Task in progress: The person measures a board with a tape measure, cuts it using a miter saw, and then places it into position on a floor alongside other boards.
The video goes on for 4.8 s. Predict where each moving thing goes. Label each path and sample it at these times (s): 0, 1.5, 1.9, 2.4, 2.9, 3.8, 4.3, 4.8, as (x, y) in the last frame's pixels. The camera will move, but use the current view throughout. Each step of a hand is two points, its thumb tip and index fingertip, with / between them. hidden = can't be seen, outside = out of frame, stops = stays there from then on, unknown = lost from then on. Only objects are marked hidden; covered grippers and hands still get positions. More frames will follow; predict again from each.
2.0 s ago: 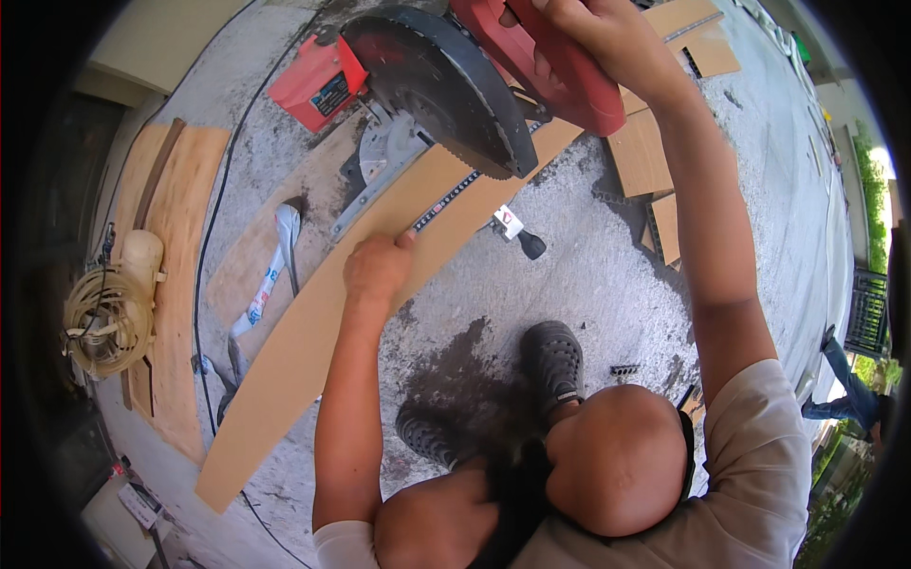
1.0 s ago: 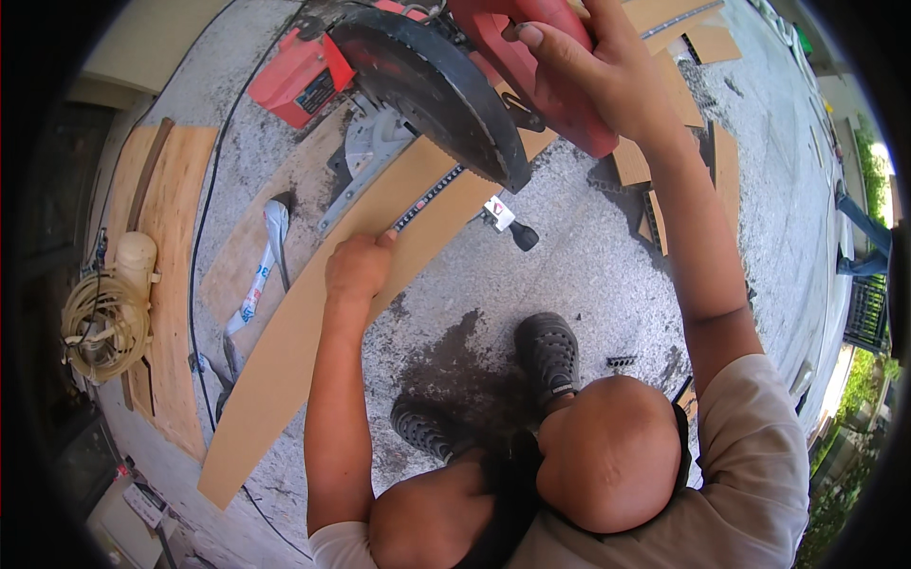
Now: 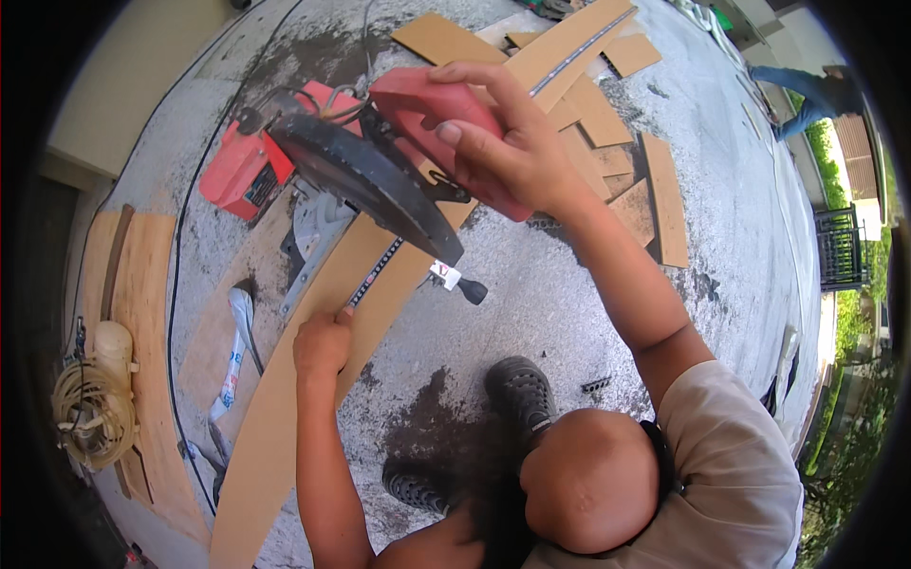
tape measure: (344, 313) (443, 439) (415, 443) (379, 448) stops
red and black miter saw: (373, 178) (315, 162) (314, 163) (332, 182) (346, 187) (341, 185) (338, 173) (346, 185)
long tan decking board: (399, 256) (399, 256) (399, 256) (374, 265) (381, 266) (375, 267) (384, 257) (384, 265)
left hand: (346, 309)/(334, 328) (470, 428)/(451, 413) (424, 448)/(402, 435) (373, 357)/(339, 303) (374, 354)/(344, 299) (372, 355)/(344, 295) stops
right hand: (445, 134)/(437, 83) (328, 25)/(326, 6) (339, 31)/(338, 8) (408, 88)/(397, 44) (444, 117)/(432, 71) (417, 125)/(423, 89) (407, 103)/(399, 63) (425, 115)/(419, 78)

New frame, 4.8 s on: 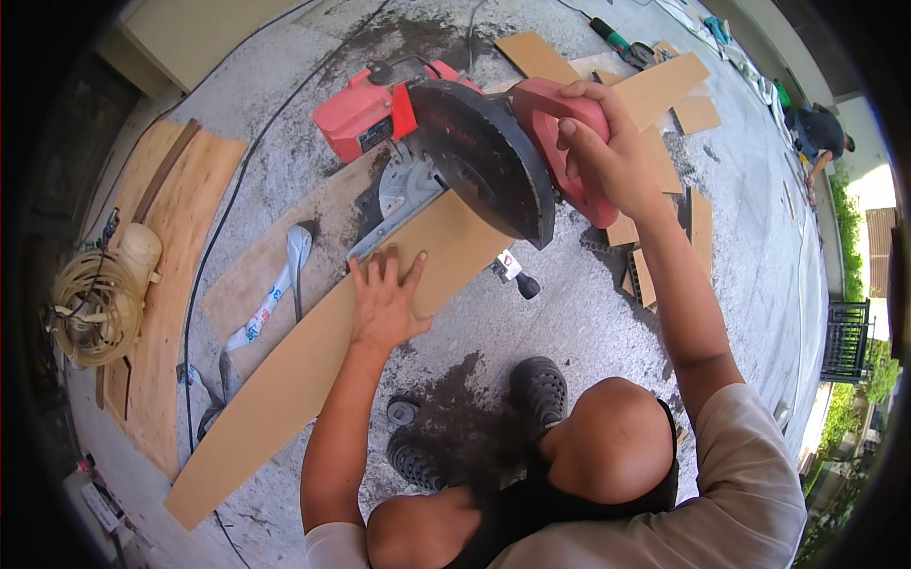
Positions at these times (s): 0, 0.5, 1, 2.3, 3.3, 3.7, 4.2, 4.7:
red and black miter saw: (484, 154) (484, 158) (485, 158) (487, 173) (485, 185) (487, 188) (450, 95) (423, 80)
long tan decking board: (463, 239) (463, 238) (464, 234) (468, 231) (465, 234) (464, 231) (580, 162) (580, 162)
shorter tan board offcut: hidden hidden hidden hidden hidden hidden (309, 350) (289, 365)
left hand: (427, 316)/(423, 254) (427, 315)/(422, 253) (427, 314)/(422, 252) (427, 316)/(423, 253) (427, 317)/(423, 252) (427, 314)/(424, 249) (426, 315)/(426, 250) (394, 342)/(389, 280)
right hand: (568, 122)/(567, 93) (569, 129)/(569, 102) (571, 139)/(571, 112) (579, 176)/(587, 146) (578, 207)/(591, 179) (576, 217)/(589, 196) outside outside

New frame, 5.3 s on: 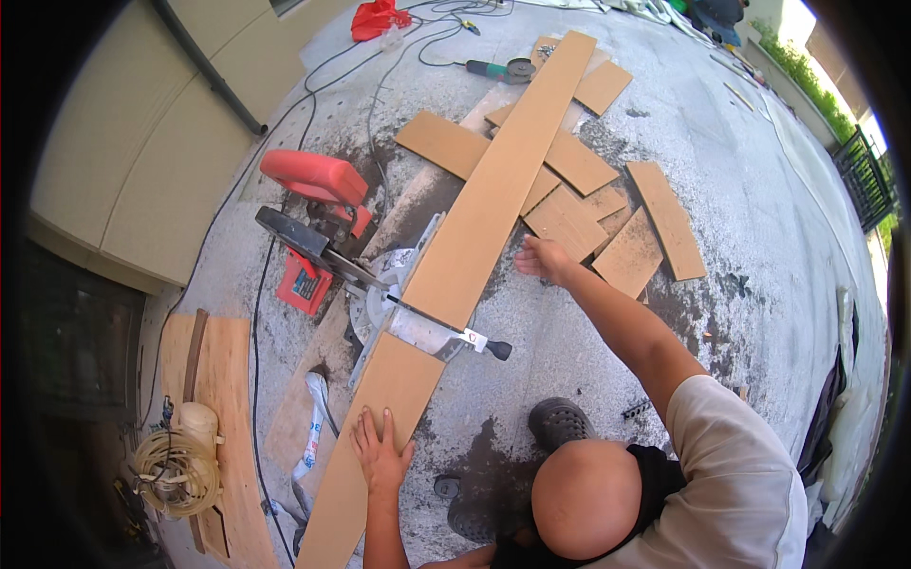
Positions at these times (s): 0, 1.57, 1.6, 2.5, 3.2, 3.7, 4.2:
long tan decking board: (505, 178) (767, 55) (772, 45) hidden hidden hidden hidden
shorter tan board offcut: (359, 455) (352, 493) stops
right hand: (525, 232)/(519, 245) (753, 515)/(665, 549) (748, 547)/outside (744, 401)/(731, 441) unknown

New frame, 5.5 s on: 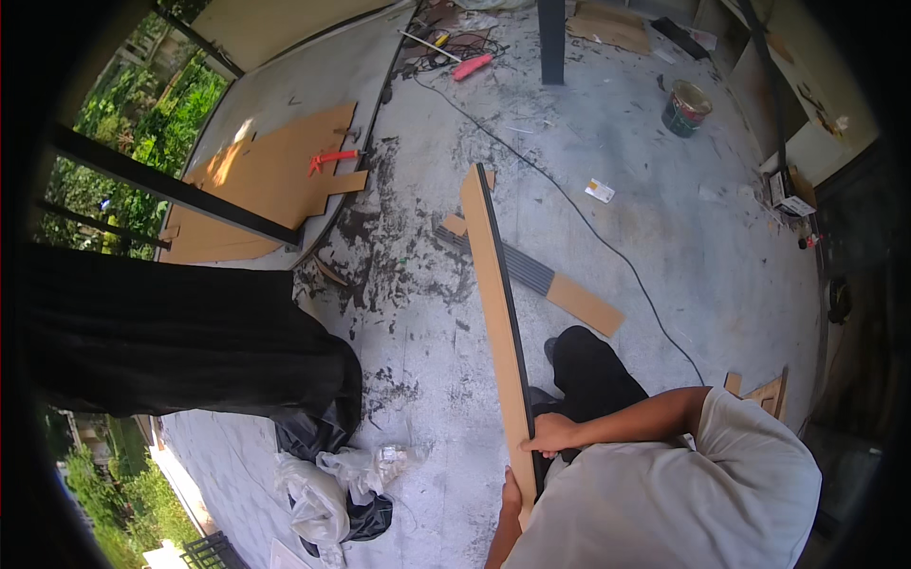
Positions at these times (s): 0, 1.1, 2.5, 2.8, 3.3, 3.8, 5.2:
long tan decking board: (504, 341) (446, 130) (418, 40) (401, 50) (353, 48) (327, 47) (312, 109)
left hand: (506, 468)/(521, 471) (399, 269)/(410, 290) (399, 76)/(407, 97) (392, 72)/(405, 89) (355, 52)/(370, 56) (329, 52)/(340, 58) (332, 105)/(338, 106)
right hand: (520, 447)/(541, 450) (487, 77)/(471, 89) (436, 14)/(436, 16) (436, 34)/(443, 39) (375, 20)/(380, 25) (335, 36)/(336, 41) (313, 110)/(316, 113)

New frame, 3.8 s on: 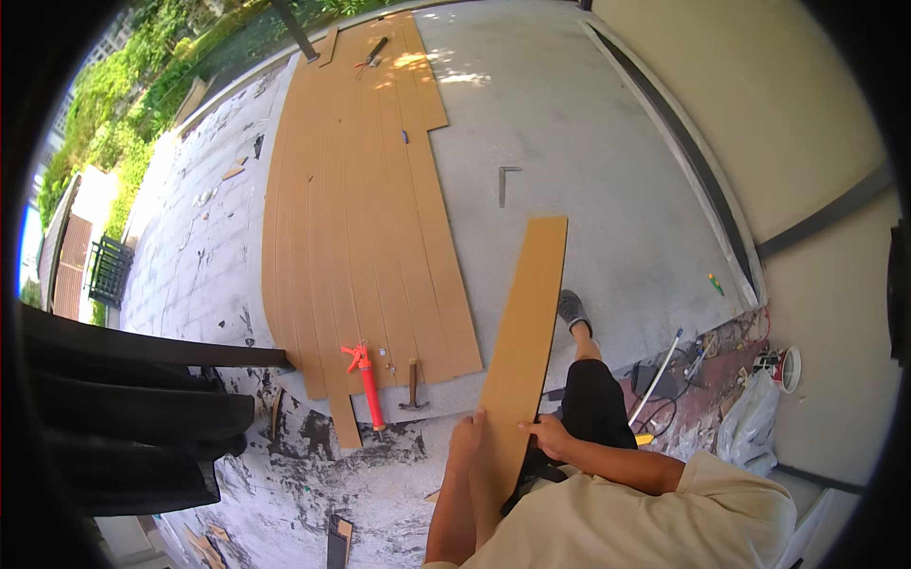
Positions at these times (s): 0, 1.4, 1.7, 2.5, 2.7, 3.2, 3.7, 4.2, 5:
long tan decking board: (521, 363) (471, 255) (470, 253) (477, 282) (478, 287) (476, 284) (477, 283) (476, 283) (477, 265)
left hand: (474, 415)/(470, 432) (468, 317)/(472, 326) (479, 324)/(473, 326) (507, 357)/(506, 361) (508, 356)/(504, 359) (507, 358)/(504, 360) (491, 364)/(487, 365) (490, 364)/(488, 365) (486, 387)/(488, 390)
right hand: (516, 426)/(511, 422) (476, 250)/(475, 255) (475, 247)/(475, 254) (474, 244)/(484, 244) stops

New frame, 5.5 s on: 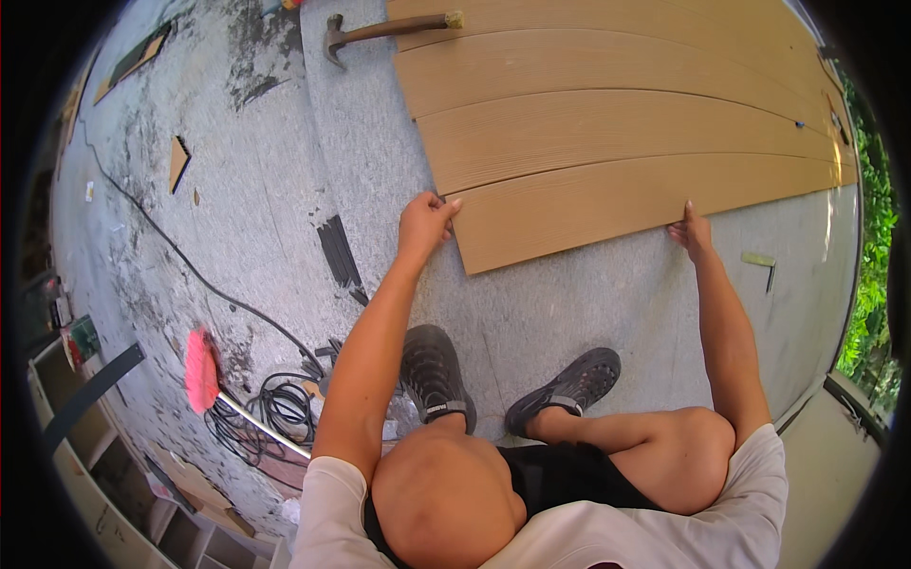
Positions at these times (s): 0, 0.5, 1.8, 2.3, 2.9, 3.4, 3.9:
long tan decking board: (648, 195) (646, 195) (660, 200) (685, 188) (693, 190) (689, 191) (660, 190)
left hand: (458, 202)/(446, 213) (440, 193)/(445, 212) (463, 230)/(450, 241) (453, 260)/(440, 268) (451, 260)/(438, 266) (454, 264)/(444, 270) (455, 283)/(445, 287)
right hand: (688, 199)/(676, 214) (687, 198)/(675, 212) (680, 211)/(671, 216) (664, 205)/(658, 206) (670, 203)/(662, 206) (669, 206)/(662, 209) (682, 207)/(674, 212)

